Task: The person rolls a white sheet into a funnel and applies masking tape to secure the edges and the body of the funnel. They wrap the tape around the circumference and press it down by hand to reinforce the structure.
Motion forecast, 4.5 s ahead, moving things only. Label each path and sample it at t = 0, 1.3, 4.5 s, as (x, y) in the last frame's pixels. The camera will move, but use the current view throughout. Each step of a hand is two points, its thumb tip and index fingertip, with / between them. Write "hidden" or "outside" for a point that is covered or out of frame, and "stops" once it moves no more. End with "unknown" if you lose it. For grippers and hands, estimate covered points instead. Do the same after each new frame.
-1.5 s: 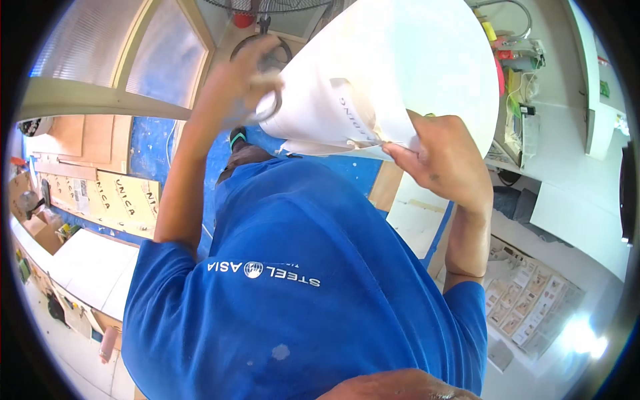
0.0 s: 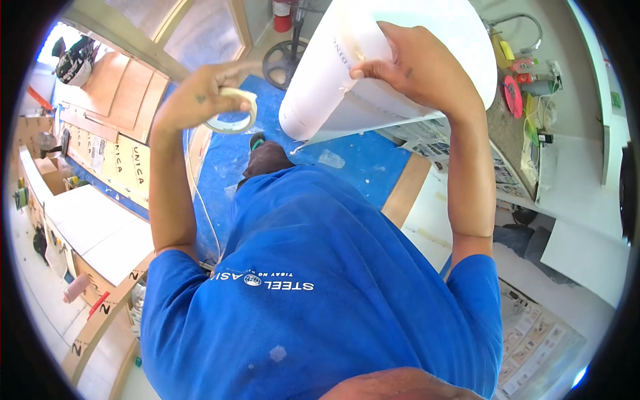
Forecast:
rolled white sheet: (370, 65) (434, 81) (314, 73)
masking tape roll: (230, 110) (464, 92) (464, 92)
left hand: (249, 107)/(264, 66) (456, 121)/(463, 110) (358, 12)/outside
right hand: (359, 73)/(377, 45) (431, 115)/(439, 101) (346, 129)/(354, 106)

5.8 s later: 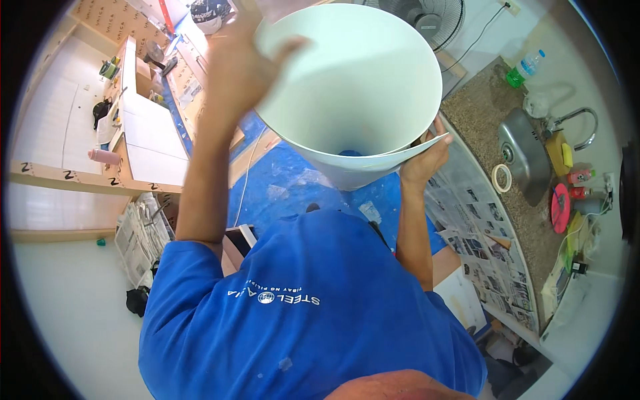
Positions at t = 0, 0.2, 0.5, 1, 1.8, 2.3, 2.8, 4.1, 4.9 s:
rolled white sheet: (348, 100) (340, 103) (343, 100) (357, 88) (357, 73) (348, 79) (349, 79) (352, 44) (340, 43)
left hand: (305, 44)/(275, 11) (257, 43)/(249, 31) (272, 27)/(277, 22) (300, 29)/(312, 24) (300, 18)/(303, 17) (298, 14)/(299, 13) (299, 20)/(297, 19) (286, 19)/(283, 17) (285, 16)/(278, 15)
right hand: (451, 134)/(423, 110) (448, 136)/(419, 114) (440, 134)/(404, 122) (474, 94)/(434, 81) (455, 64)/(422, 72) (435, 40)/(423, 36) (440, 46)/(421, 49) (414, 26)/(414, 24) outside/(384, 11)

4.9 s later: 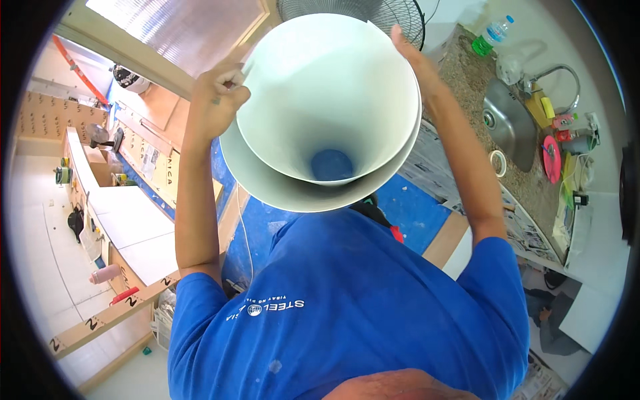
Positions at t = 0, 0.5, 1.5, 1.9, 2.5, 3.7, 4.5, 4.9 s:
rolled white sheet: (325, 112) (331, 134) (339, 162) (334, 158) (338, 153) (415, 241) (472, 291) (479, 270)
left hand: (241, 92)/(231, 93) (247, 101)/(240, 98) (265, 101)/(271, 96) (268, 92)/(268, 87) (265, 96)/(286, 33) (499, 193)/(502, 181) (532, 271)/(532, 272) (554, 203)/(547, 204)
right hand: (390, 30)/(360, 43) (388, 32)/(372, 59) (350, 38)/(334, 61) (332, 34)/(335, 58) (396, 87)/(387, 74) (502, 214)/(509, 208) (530, 290)/(540, 280) (532, 279)/(538, 272)

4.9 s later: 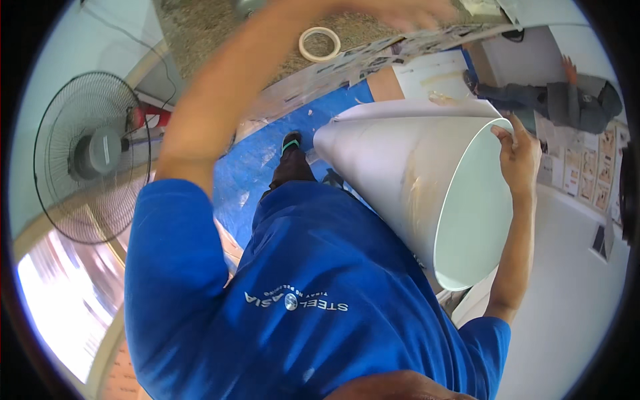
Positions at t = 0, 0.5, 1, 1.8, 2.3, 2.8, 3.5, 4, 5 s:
rolled white sheet: (425, 180) (431, 169) (442, 179) (444, 184) (437, 172) (439, 179) (443, 180) (447, 181) (450, 178)
masking tape roll: (319, 44) (326, 41) (483, 71) (457, 72) (442, 60) (449, 88) (460, 89) stops
left hand: (444, 22)/(437, 28) (308, 65)/(318, 52) (477, 38)/(477, 49) (469, 63)/(464, 70) (428, 34)/(431, 44) (439, 67)/(441, 75) (446, 63)/(441, 78) (445, 70)/(459, 75) (446, 61)/(466, 83)
right hand: (502, 129)/(504, 115) (496, 127)/(495, 118) (494, 131)/(492, 119) (478, 126)/(491, 89) (483, 126)/(485, 109) (484, 137)/(484, 120) (485, 106)/(484, 97) (496, 111)/(493, 111) (507, 140)/(502, 133)

